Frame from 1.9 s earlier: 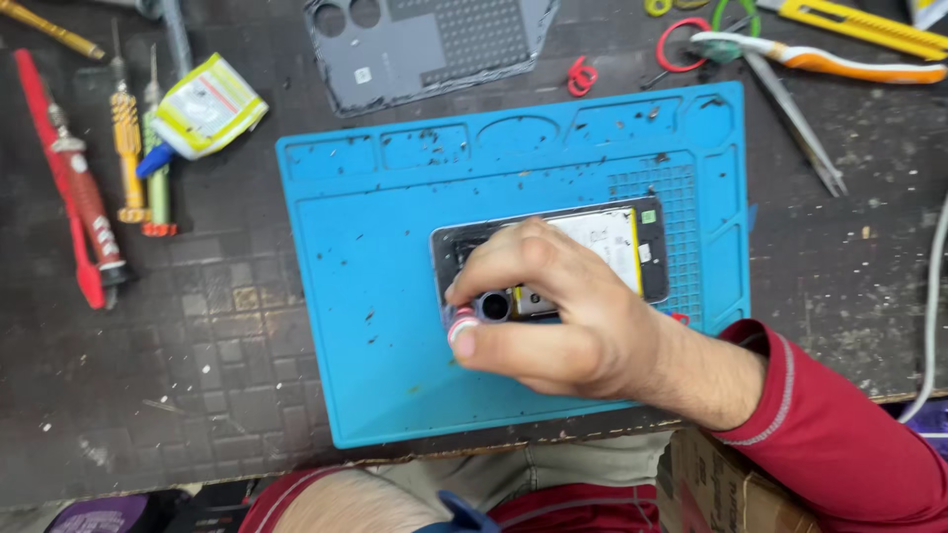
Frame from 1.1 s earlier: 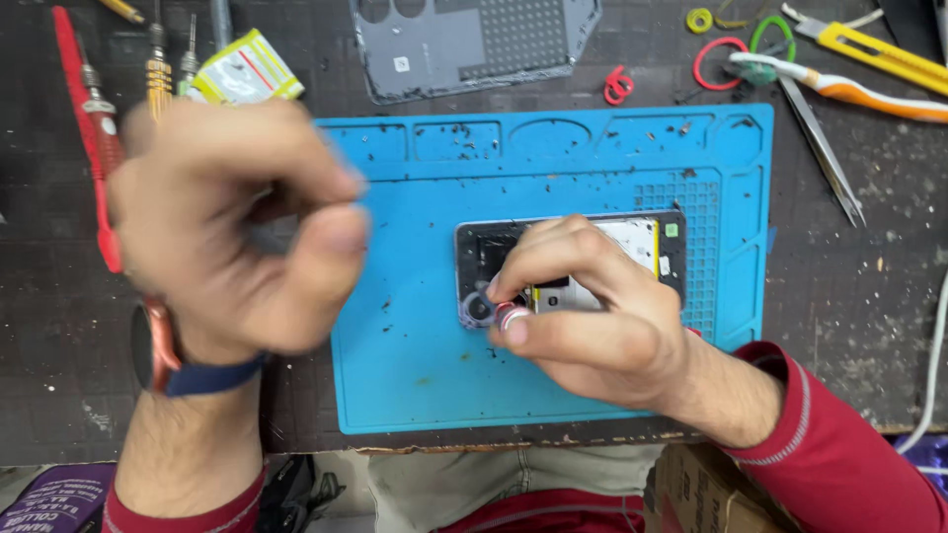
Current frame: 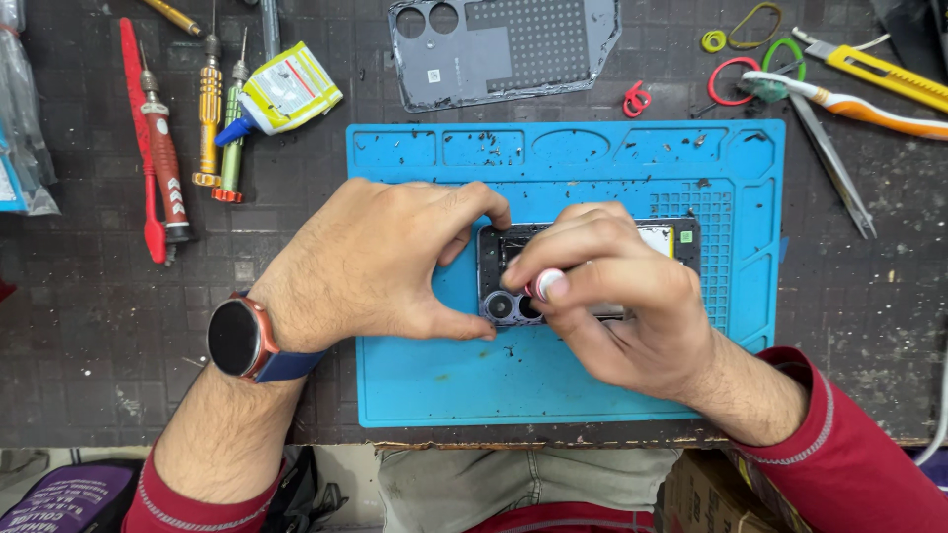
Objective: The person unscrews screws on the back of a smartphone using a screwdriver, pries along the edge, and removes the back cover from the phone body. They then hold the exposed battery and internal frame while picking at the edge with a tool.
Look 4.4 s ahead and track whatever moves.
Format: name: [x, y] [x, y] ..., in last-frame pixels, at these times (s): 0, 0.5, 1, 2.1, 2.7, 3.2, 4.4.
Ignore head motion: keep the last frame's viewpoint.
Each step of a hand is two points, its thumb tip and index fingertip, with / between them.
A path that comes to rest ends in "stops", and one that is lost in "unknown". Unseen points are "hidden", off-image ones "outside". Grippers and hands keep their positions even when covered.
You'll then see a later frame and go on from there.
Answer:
red metal precision screwdriver with silver cap: [536, 286] [525, 293] [533, 290] [571, 251] [555, 237] [533, 255] [501, 238]
left hand: [485, 334]/[494, 222] [488, 336]/[493, 249] [488, 332]/[491, 252] [491, 276]/[491, 264] [473, 182]/[472, 165] [474, 184]/[476, 163] [475, 183]/[472, 149]
right hand: [526, 296]/[555, 285] [522, 314]/[548, 300] [519, 300]/[547, 286] [579, 257]/[656, 228] [562, 243]/[616, 218] [512, 263]/[542, 253] [495, 259]/[518, 224]

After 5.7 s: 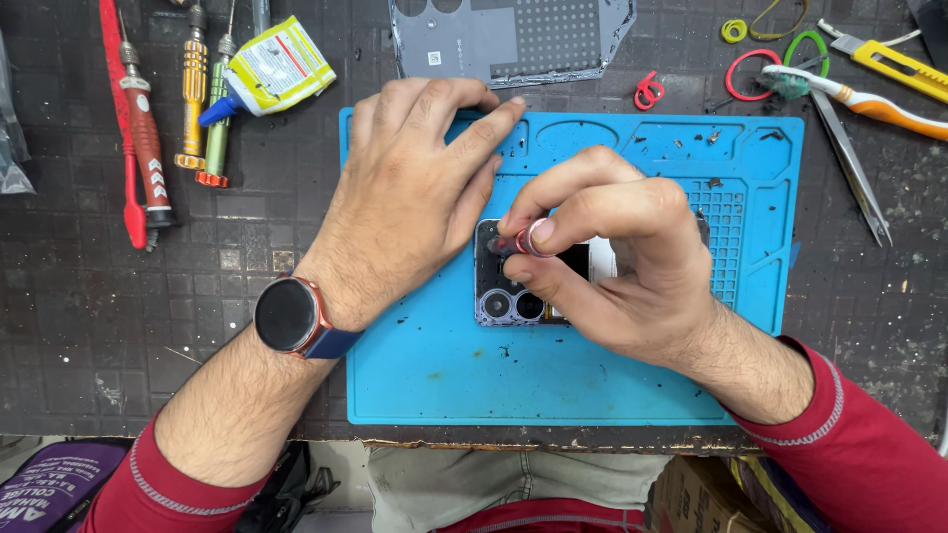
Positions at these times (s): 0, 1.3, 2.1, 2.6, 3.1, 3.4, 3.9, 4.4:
red metal precision screwdriver with silver cap: [520, 241] [523, 232] [533, 227] [543, 235] [548, 225] [559, 219] [555, 211] [531, 213]
left hand: [488, 166]/[515, 109] [491, 161]/[510, 118] [190, 83]/[398, 137] [56, 108]/[330, 155] [485, 240]/[494, 209] [490, 261]/[494, 226] [481, 257]/[490, 205] [495, 324]/[492, 207]
right hand: [508, 260]/[558, 229] [511, 255]/[552, 223] [533, 247]/[571, 217] [529, 253]/[568, 232] [546, 238]/[580, 212] [570, 228]/[621, 190] [560, 220]/[615, 185] [518, 225]/[580, 190]

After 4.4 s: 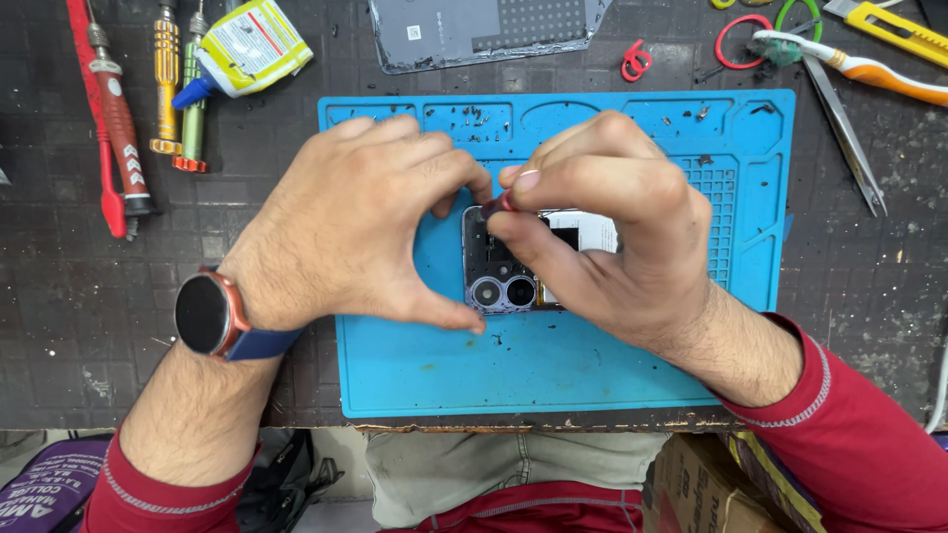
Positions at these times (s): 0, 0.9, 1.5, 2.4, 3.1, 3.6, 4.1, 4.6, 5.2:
red metal precision screwdriver with silver cap: [504, 203] [489, 240] [491, 218] [494, 219] [507, 210] [500, 220] [511, 209] [528, 192] [572, 170]
left hand: [476, 322]/[469, 202] [478, 325]/[462, 214] [477, 333]/[468, 212] [475, 332]/[467, 213] [476, 332]/[468, 205] [479, 333]/[472, 209] [478, 333]/[467, 209] [486, 308]/[469, 211] [448, 143]/[442, 126]
right hand: [493, 217]/[550, 175] [480, 255]/[501, 239] [492, 239]/[511, 203] [493, 238]/[514, 214] [511, 216]/[522, 207] [499, 249]/[522, 215] [498, 228]/[530, 201] [541, 199]/[587, 149] [581, 169]/[668, 126]

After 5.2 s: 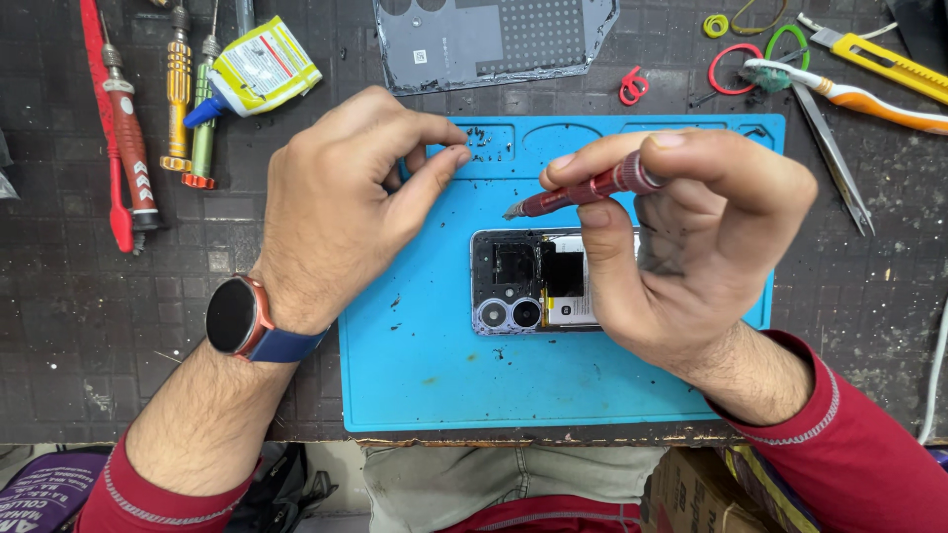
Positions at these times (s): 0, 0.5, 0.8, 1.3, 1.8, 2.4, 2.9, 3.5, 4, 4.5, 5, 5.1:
red metal precision screwdriver with silver cap: [581, 191] [538, 220] [534, 226] [531, 232] [528, 235] [564, 219] [589, 219] [509, 324] [499, 358] [489, 380] [492, 373] [490, 362]
left hand: [458, 161]/[452, 144] [461, 172]/[462, 142] [468, 203]/[473, 183] [459, 253]/[469, 230] [458, 267]/[473, 244] [481, 272]/[473, 241] [470, 185]/[464, 172] [452, 135]/[455, 114] [456, 144]/[463, 125] [483, 201]/[493, 183] [484, 214]/[492, 201] [484, 214]/[492, 201]
right hand: [588, 189]/[675, 152] [549, 224]/[596, 172] [545, 233]/[592, 181] [539, 240]/[583, 193] [535, 246]/[577, 199] [570, 229]/[646, 173] [593, 220]/[690, 175] [506, 339]/[529, 303] [486, 374]/[506, 342] [482, 400]/[490, 402] [494, 398]/[492, 396] [493, 390]/[491, 387]

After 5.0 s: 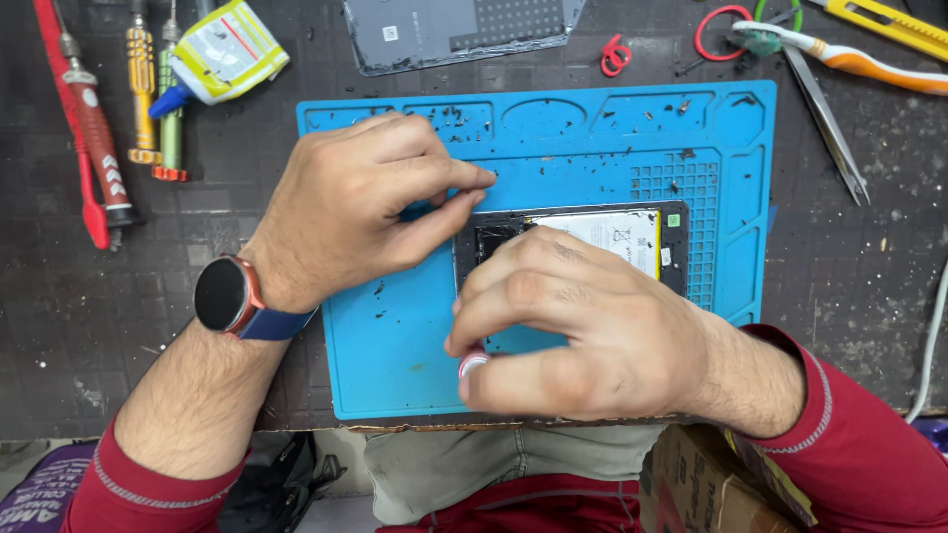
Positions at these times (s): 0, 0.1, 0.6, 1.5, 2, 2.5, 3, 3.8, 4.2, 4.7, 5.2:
red metal precision screwdriver with silver cap: [474, 360] [473, 349] [469, 338] [461, 369] [461, 355] [470, 361] [469, 344] [475, 340] [472, 348] [473, 360] [465, 342]
left hand: [468, 198]/[475, 184] [468, 198]/[475, 184] [470, 204]/[477, 187] [474, 220]/[473, 204] stops
right hand: [479, 385]/[473, 384] [478, 377]/[473, 375] [468, 363]/[470, 355] [471, 380]/[457, 374] [471, 386]/[468, 383] [474, 381]/[461, 389] [474, 355]/[471, 361] [485, 349]/[478, 356] [481, 363]/[478, 364] [477, 378]/[484, 380] [475, 358]/[473, 341]

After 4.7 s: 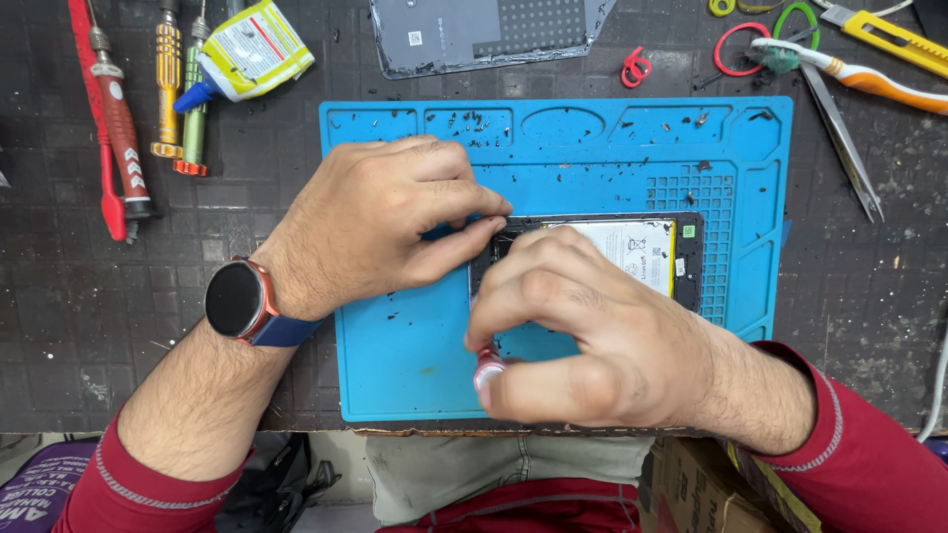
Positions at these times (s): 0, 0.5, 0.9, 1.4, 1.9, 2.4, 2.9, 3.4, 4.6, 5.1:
red metal precision screwdriver with silver cap: [487, 366] [482, 346] [532, 308] [677, 192] [673, 192] [662, 192] [641, 211] [504, 315] [500, 323] [502, 339]
left hand: [489, 230]/[489, 214] [487, 230]/[487, 214] [483, 235]/[488, 221] [474, 332]/[437, 324] [481, 328]/[449, 325] [483, 330]/[463, 326] [464, 348]/[439, 333] [430, 309]/[411, 298] stops
right hand: [491, 384]/[499, 386] [489, 364]/[493, 344] [536, 316]/[546, 289] [679, 198]/[780, 123] [683, 196]/[813, 122] [667, 193]/[776, 133] [648, 216]/[735, 148] [501, 328]/[528, 285] [502, 336]/[515, 298] [508, 345]/[518, 317]

